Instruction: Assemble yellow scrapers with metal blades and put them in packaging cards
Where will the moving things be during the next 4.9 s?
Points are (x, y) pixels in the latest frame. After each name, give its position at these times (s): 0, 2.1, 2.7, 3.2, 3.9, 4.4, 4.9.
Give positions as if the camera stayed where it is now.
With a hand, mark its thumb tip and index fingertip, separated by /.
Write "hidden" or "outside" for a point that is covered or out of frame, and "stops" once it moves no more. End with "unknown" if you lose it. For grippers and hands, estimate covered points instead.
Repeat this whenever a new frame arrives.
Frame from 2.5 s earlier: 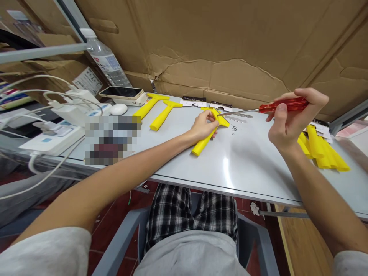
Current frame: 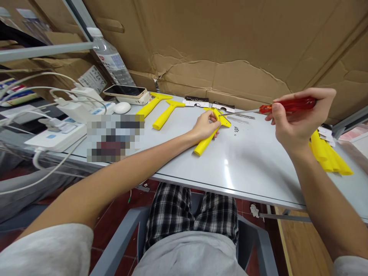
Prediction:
right hand: (271, 108)/(295, 96) (284, 103)/(301, 89) (281, 106)/(298, 98) (281, 107)/(297, 95) (275, 111)/(292, 99) (272, 112)/(296, 96) (277, 111)/(295, 96)

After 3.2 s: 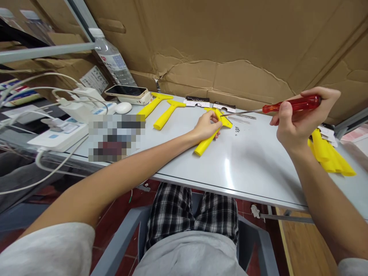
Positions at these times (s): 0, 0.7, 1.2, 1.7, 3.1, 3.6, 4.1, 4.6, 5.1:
right hand: (283, 107)/(299, 95) (277, 111)/(294, 99) (274, 112)/(298, 96) (279, 111)/(297, 96) (269, 110)/(302, 97) (276, 110)/(300, 93) (275, 110)/(302, 95) (274, 114)/(298, 97) (275, 115)/(301, 95)

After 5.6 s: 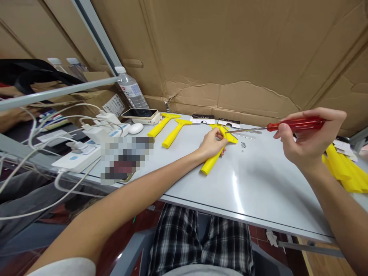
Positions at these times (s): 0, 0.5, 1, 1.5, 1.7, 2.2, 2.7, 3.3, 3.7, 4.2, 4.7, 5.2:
right hand: (274, 131)/(304, 115) (294, 122)/(304, 110) (290, 121)/(299, 115) (283, 127)/(305, 116) (281, 127)/(303, 119) (282, 127)/(300, 119) (277, 128)/(301, 116) (273, 131)/(298, 117) (273, 127)/(298, 121) (279, 128)/(294, 121) (279, 127)/(296, 110) (276, 134)/(301, 116)

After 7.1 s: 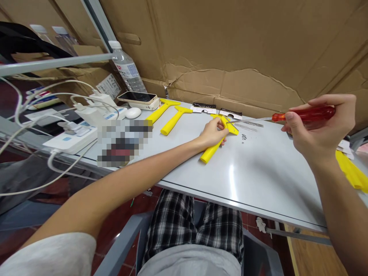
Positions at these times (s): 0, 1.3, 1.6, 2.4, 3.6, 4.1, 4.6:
red-handled screwdriver: (283, 117) (281, 116) (282, 117) (286, 113) (275, 125) (269, 130) (267, 131)
yellow scraper with metal blade: (216, 142) (216, 141) (216, 141) (216, 142) (219, 132) (220, 136) (236, 139)
left hand: (229, 131)/(224, 127) (229, 131)/(224, 127) (229, 131)/(224, 128) (228, 131)/(224, 128) (229, 123)/(229, 118) (232, 120)/(224, 119) (239, 126)/(230, 122)
right hand: (281, 118)/(309, 104) (277, 121)/(305, 100) (282, 120)/(308, 101) (280, 124)/(309, 92) (272, 127)/(287, 126) (262, 129)/(266, 130) (230, 141)/(228, 138)

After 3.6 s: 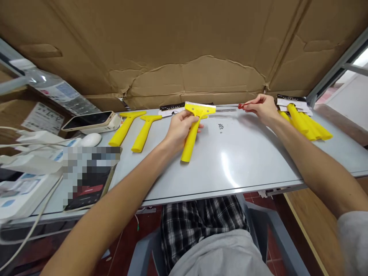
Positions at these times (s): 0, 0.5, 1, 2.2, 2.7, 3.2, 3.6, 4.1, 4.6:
red-handled screwdriver: (244, 106) (240, 113) stops
yellow scraper with metal blade: (193, 130) (196, 133) (212, 132) (216, 131) stops
black and white packaging card: (171, 110) (171, 110) (171, 110) (175, 110) (186, 104) (185, 109) (185, 112) (177, 100) (183, 105)
left hand: (200, 118)/(199, 114) (201, 114)/(195, 116) (210, 118)/(201, 117) (170, 116)/(165, 109) (171, 111)/(167, 97) unknown
right hand: (243, 108)/(256, 103) (235, 113)/(238, 113) (206, 136)/(205, 133) (210, 133)/(211, 132) stops

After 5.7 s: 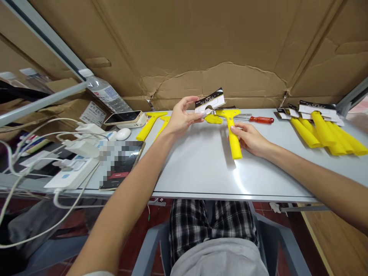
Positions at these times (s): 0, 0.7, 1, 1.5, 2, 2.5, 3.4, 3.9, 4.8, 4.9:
yellow scraper with metal blade: (232, 132) (235, 130) (237, 128) (252, 114) (247, 119) (248, 117) (242, 121) (233, 114) (233, 136) (231, 138)
black and white packaging card: (209, 102) (219, 129) (221, 125) (226, 134) (225, 128) (227, 128) (235, 129) (230, 120) (238, 112) (236, 113)
left hand: (205, 115)/(199, 100) (211, 137)/(215, 115) (212, 134)/(214, 112) (218, 140)/(221, 128) (222, 131)/(218, 121) (226, 131)/(223, 111) (230, 137)/(222, 115) (229, 131)/(220, 114) (231, 139)/(231, 135) (229, 124)/(228, 124)
right hand: (227, 127)/(228, 129) (230, 124)/(228, 127) (232, 120)/(231, 126) (244, 109)/(251, 113) (236, 116)/(240, 120) (239, 112)/(242, 119) (232, 121)/(237, 123) (230, 129)/(229, 117) (243, 113)/(249, 108) (240, 116)/(246, 110)

